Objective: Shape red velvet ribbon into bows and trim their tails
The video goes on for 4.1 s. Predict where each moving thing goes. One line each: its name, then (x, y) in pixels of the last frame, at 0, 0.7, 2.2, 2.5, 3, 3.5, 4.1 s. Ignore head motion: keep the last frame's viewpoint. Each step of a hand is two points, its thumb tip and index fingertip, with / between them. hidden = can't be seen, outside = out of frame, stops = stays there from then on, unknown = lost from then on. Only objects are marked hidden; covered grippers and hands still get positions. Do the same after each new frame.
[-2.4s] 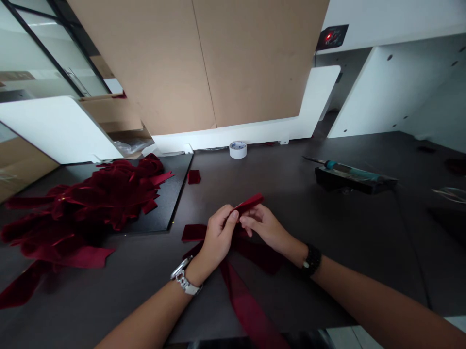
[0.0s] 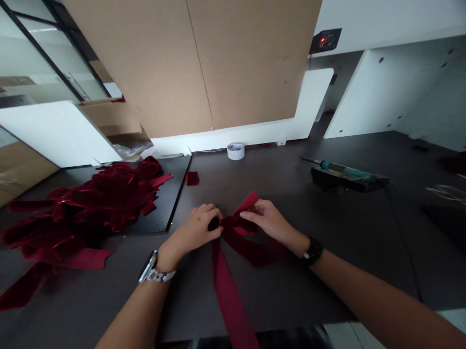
red velvet bow: (227, 231) (237, 237) (238, 234) (238, 234) (236, 233) (238, 233) (240, 231)
folded red velvet strip: (246, 206) (241, 213) (241, 219) (239, 220) (239, 214) (240, 215) (242, 209)
left hand: (221, 228)/(223, 223) (235, 239)/(238, 224) (243, 236)/(237, 221) (243, 238)/(236, 222) (241, 234)/(235, 221) (241, 238)/(240, 225) (242, 232)/(240, 215)
right hand: (240, 215)/(239, 214) (237, 226)/(235, 224) (239, 231)/(241, 230) (238, 233)/(241, 231) (236, 226)/(235, 224) (236, 224)/(236, 225) (238, 216)/(236, 217)

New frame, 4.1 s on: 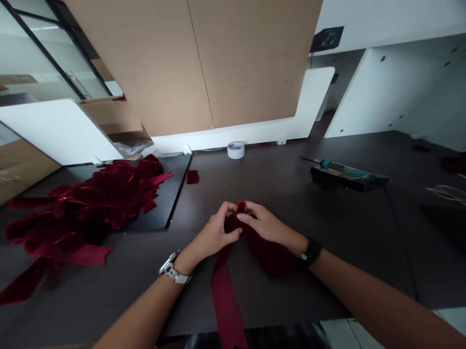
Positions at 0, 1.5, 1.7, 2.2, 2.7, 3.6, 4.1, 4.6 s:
red velvet bow: (239, 229) (241, 234) (242, 234) (243, 235) (243, 236) (237, 230) (231, 222) (230, 227)
left hand: (241, 230)/(239, 213) (238, 228)/(246, 222) (237, 228)/(246, 222) (239, 228)/(244, 223) (239, 229)/(247, 226) (235, 223)/(240, 217) (227, 213)/(226, 215) (234, 216)/(230, 219)
right hand: (237, 215)/(235, 216) (237, 215)/(241, 212) (237, 216)/(240, 212) (237, 214)/(241, 216) (238, 214)/(239, 210) (242, 208)/(242, 212) (231, 237)/(226, 234) (231, 233)/(231, 232)

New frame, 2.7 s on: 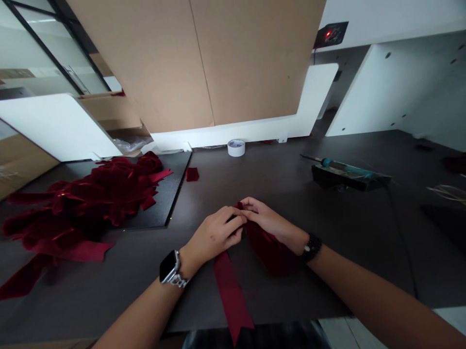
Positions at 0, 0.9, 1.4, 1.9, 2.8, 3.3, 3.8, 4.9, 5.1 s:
red velvet bow: (243, 234) (237, 228) (231, 220) (230, 225) (230, 232) (229, 233) (234, 231) (236, 225) (237, 225)
left hand: (239, 227)/(247, 224) (235, 221)/(240, 215) (227, 211)/(226, 213) (234, 214)/(230, 217) (239, 223)/(233, 223) (241, 220)/(234, 222) (240, 221)/(238, 220) (240, 216)/(237, 217) (240, 216)/(235, 215)
right hand: (238, 212)/(239, 208) (242, 206)/(242, 210) (231, 235)/(226, 232) (231, 231)/(231, 230) (235, 228)/(237, 229) (235, 225)/(239, 224) (238, 218)/(241, 220) (238, 215)/(240, 210) (238, 215)/(244, 217)

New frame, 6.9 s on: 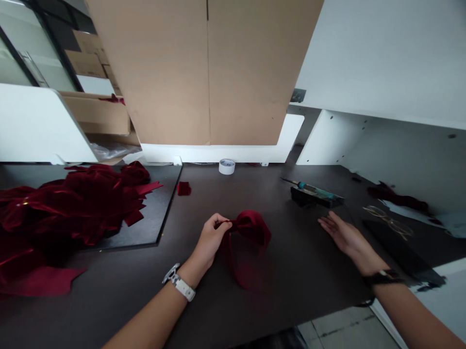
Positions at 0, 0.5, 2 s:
red velvet bow: (248, 231) (247, 231) (238, 219)
left hand: (232, 223)/(227, 225) (232, 223)/(227, 225) (224, 216)/(220, 219)

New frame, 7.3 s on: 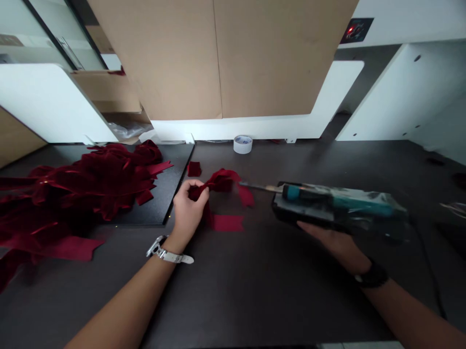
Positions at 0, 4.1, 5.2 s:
red velvet bow with gold tie: hidden (48, 192) (180, 181)
left hand: (210, 191)/(207, 190) (63, 191)/(60, 178) (155, 168)/(153, 162)

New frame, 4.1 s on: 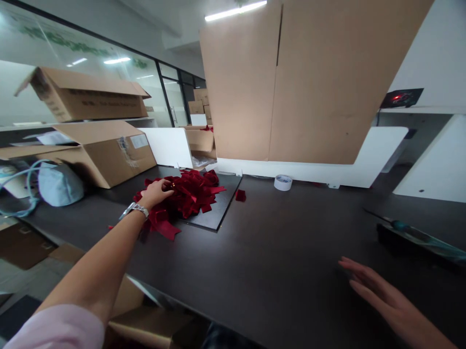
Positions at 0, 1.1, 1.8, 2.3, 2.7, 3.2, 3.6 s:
red velvet bow with gold tie: (166, 190) (245, 196) (301, 269) (277, 245) stops
left hand: (174, 191)/(172, 184) (238, 186)/(236, 183) (322, 268)/(315, 255) (277, 223)/(277, 218) (243, 198)/(243, 198) (244, 201)/(243, 198) (240, 198)/(240, 199)
right hand: (348, 278)/(337, 264) (309, 225)/(302, 225) (316, 221)/(311, 224) (313, 220)/(310, 225) (311, 223)/(307, 227) (307, 227)/(303, 230) (307, 227)/(304, 230)

